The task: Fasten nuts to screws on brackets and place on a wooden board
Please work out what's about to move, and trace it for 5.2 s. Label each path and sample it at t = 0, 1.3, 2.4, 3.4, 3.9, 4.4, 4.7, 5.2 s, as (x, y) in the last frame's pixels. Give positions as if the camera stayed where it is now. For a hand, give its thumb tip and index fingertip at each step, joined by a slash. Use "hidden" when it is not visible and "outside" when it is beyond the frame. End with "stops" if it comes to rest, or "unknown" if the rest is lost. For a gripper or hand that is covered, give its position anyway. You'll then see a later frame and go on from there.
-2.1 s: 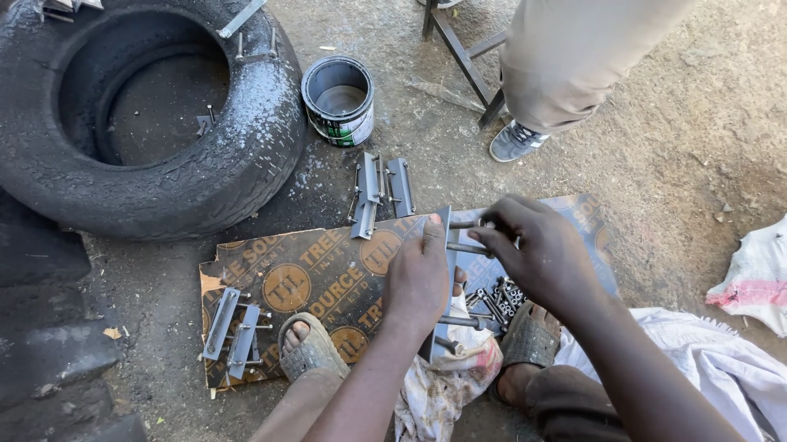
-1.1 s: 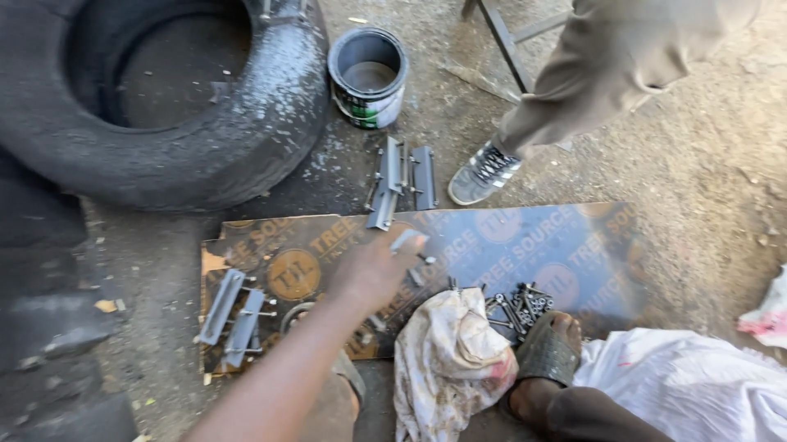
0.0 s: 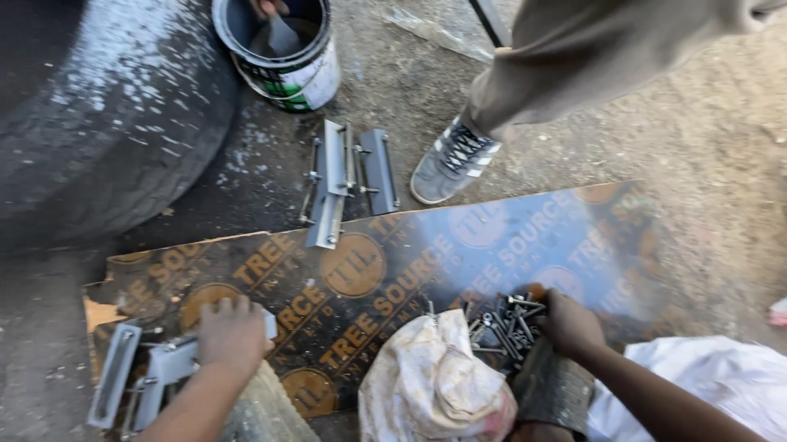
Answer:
grey metal bracket with screws: (326, 219) (329, 216) hidden (48, 333) (25, 329) (62, 314) (133, 328) (155, 422)
small steel hex nut: hidden hidden hidden (434, 297) outside (372, 439) outside outside
left hand: (273, 345)/(255, 312) (347, 233)/(327, 238) unknown
right hand: (535, 316)/(544, 310) (565, 325)/(568, 319) unknown

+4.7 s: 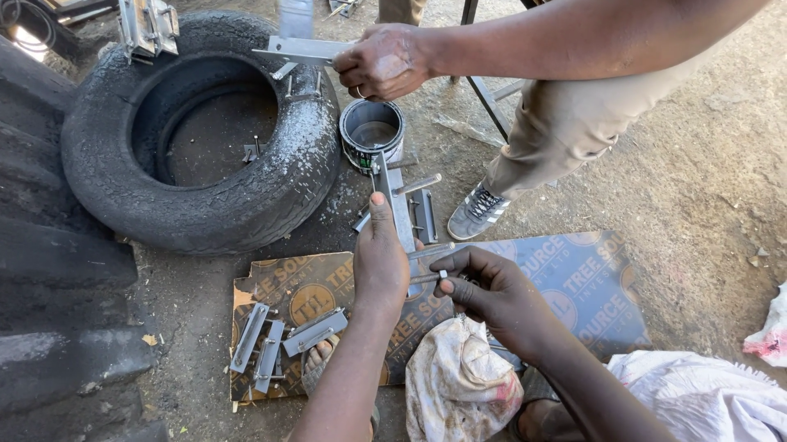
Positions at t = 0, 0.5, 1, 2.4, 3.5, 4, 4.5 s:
grey metal bracket with screws: (396, 221) (410, 229) (402, 223) (401, 215) (407, 221) stops
small steel hex nut: (443, 275) (453, 273) (479, 260) (450, 269) (451, 275) stops
small steel hex nut: hidden hidden hidden hidden hidden (500, 285) (474, 254)
left hand: (372, 194)/(412, 219) (381, 205)/(413, 210) (372, 200)/(414, 209) (376, 198)/(401, 210) (379, 197)/(405, 218) (383, 196)/(412, 219) (394, 195)/(421, 217)
right hand: (440, 283)/(434, 274) (455, 253)/(455, 307) (476, 274)/(473, 245) (450, 277)/(453, 272) (457, 259)/(455, 292) (486, 246)/(482, 261) (476, 261)/(472, 249)

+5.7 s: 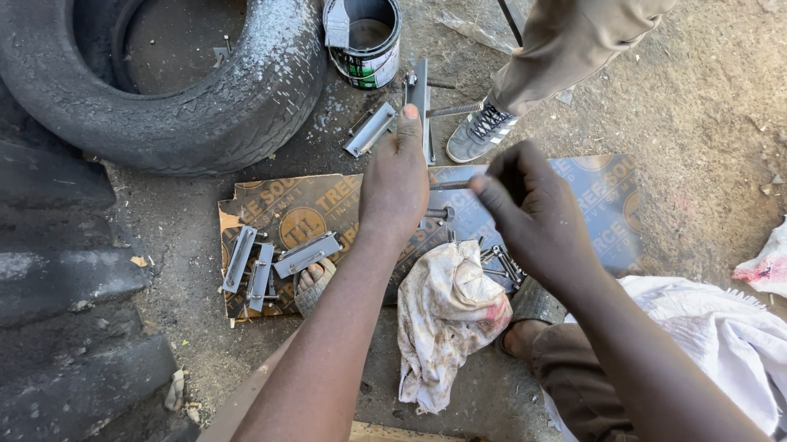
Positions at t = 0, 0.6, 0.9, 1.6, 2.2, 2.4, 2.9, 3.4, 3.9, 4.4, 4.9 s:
grey metal bracket with screws: (421, 145) (424, 147) (428, 149) (469, 160) (395, 156) (400, 151) (415, 134) (396, 130) (386, 151) (428, 209) outside
small steel hex nut: (449, 214) (448, 217) (451, 221) (488, 229) (427, 214) (431, 210) (441, 200) (422, 191) (427, 223) (443, 386) outside
small steel hex nut: (475, 184) (475, 189) (478, 191) (506, 202) (446, 190) (452, 185) (465, 181) (447, 170) (450, 192) (472, 269) outside
small steel hex nut: hidden hidden hidden hidden hidden hidden hidden hidden hidden (529, 230) (519, 415)
left hand: (400, 104)/(422, 147) (413, 106)/(428, 153) (416, 110)/(430, 159) (464, 114)/(461, 157) (384, 119)/(408, 163) (384, 118)/(420, 167) (400, 112)/(430, 162) (378, 103)/(413, 154) (358, 119)/(406, 175) (412, 174)/(427, 208) outside/(442, 436)
right hand: (477, 176)/(483, 181) (491, 162)/(491, 202) (479, 171)/(494, 194) (512, 165)/(499, 210) (479, 235)/(483, 236) (551, 239)/(546, 245) (535, 220)/(540, 220) (443, 224)/(445, 214) (451, 161)/(444, 163) (533, 238)/(540, 241) (523, 426)/(536, 424)

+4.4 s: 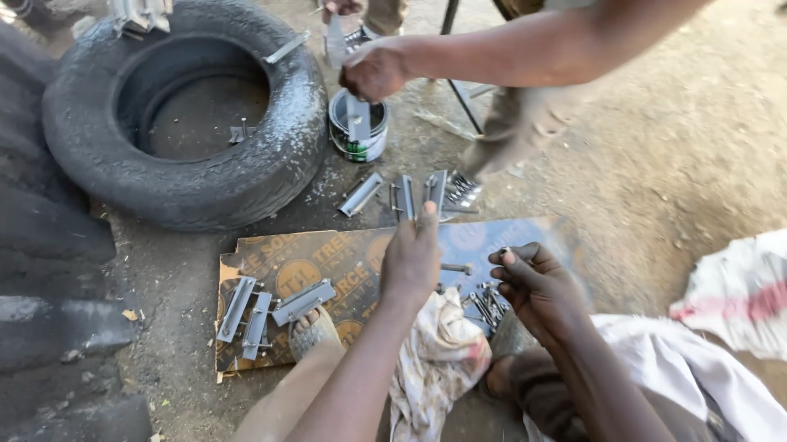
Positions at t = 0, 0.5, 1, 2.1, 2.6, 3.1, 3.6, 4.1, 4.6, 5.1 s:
grey metal bracket with screws: (435, 227) (449, 428) outside outside outside outside outside outside outside outside
small steel hex nut: (452, 365) outside hidden hidden hidden hidden hidden outside outside outside
small steel hex nut: (469, 269) outside hidden hidden hidden hidden hidden outside outside outside
small steel hex nut: (504, 252) (512, 401) outside outside outside outside outside outside outside outside
left hand: (430, 197)/(431, 232) (445, 410)/(451, 423) outside outside outside outside outside outside outside outside
right hand: (507, 258)/(512, 260) (516, 409)/(526, 409) outside outside outside outside outside outside outside outside

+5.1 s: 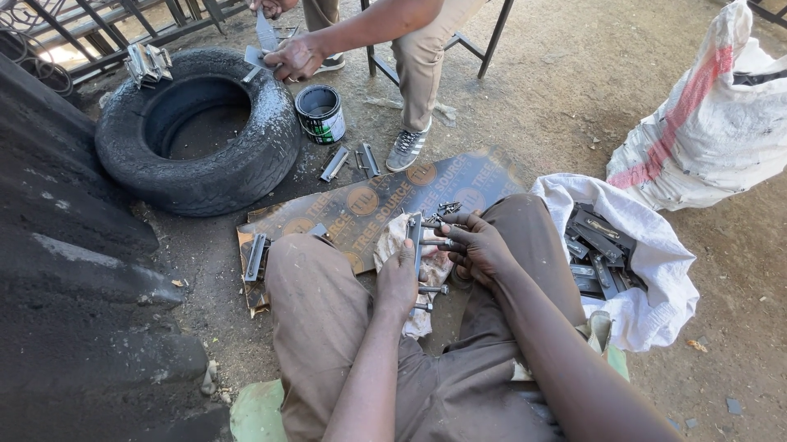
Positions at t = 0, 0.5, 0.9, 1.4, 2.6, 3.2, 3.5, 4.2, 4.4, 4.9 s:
grey metal bracket with screws: (414, 258) (416, 257) (422, 259) (418, 257) (424, 258) (418, 265) (416, 268) (380, 189) (306, 158) (278, 253)
small steel hex nut: (429, 307) (429, 306) (431, 309) (430, 306) (432, 310) (426, 316) (425, 322) hidden hidden hidden
small steel hex nut: (444, 289) (444, 289) (448, 293) (445, 289) (448, 294) (443, 298) (442, 304) (354, 198) (331, 170) hidden
left hand: (405, 237)/(421, 269) (405, 235)/(423, 267) (410, 233)/(430, 267) (403, 234)/(423, 266) (409, 239)/(424, 271) (404, 244)/(420, 274) (402, 247)/(418, 276) (370, 176)/(391, 211) (288, 131)/(316, 161) (282, 240)/(272, 258)
right hand: (440, 227)/(444, 221) (442, 225)/(441, 230) (445, 215)/(443, 232) (443, 218)/(447, 231) (451, 202)/(452, 222) (439, 224)/(442, 240) (429, 235)/(437, 239) (463, 194)/(450, 214) (426, 198)/(425, 212) (428, 204)/(430, 213)

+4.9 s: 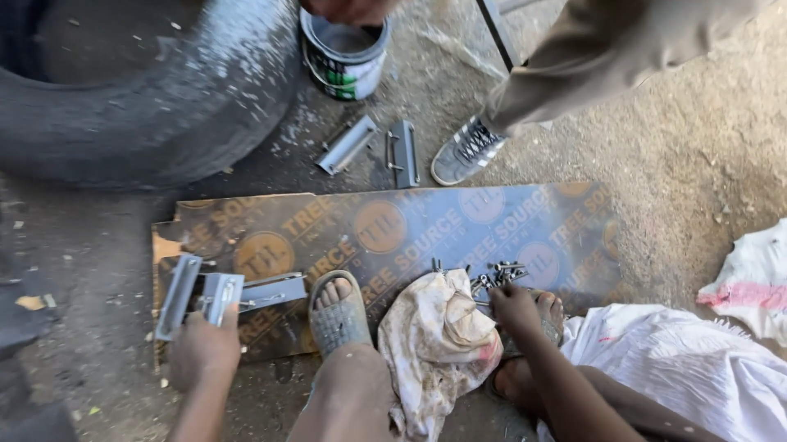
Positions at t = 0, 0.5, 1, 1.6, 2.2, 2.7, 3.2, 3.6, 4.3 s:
grey metal bracket with screws: (221, 307) (233, 330) stops
pile of loose bolts and nuts: (499, 280) (499, 280) (485, 274) (477, 255) (476, 241) (479, 242) (476, 272) stops
left hand: (230, 304)/(207, 326) (363, 272)/(356, 266) (361, 284)/(356, 289) (369, 291)/(363, 287) (371, 292)/(363, 290) (371, 286)/(363, 289) (368, 282)/(363, 292) stops
right hand: (492, 289)/(490, 303) (524, 300)/(531, 287) (494, 275)/(498, 269) (491, 270)/(496, 269) (470, 273)/(476, 248) (472, 273)/(471, 267) (473, 235)/(473, 232) (405, 164)/(428, 164) (394, 159)/(408, 161)

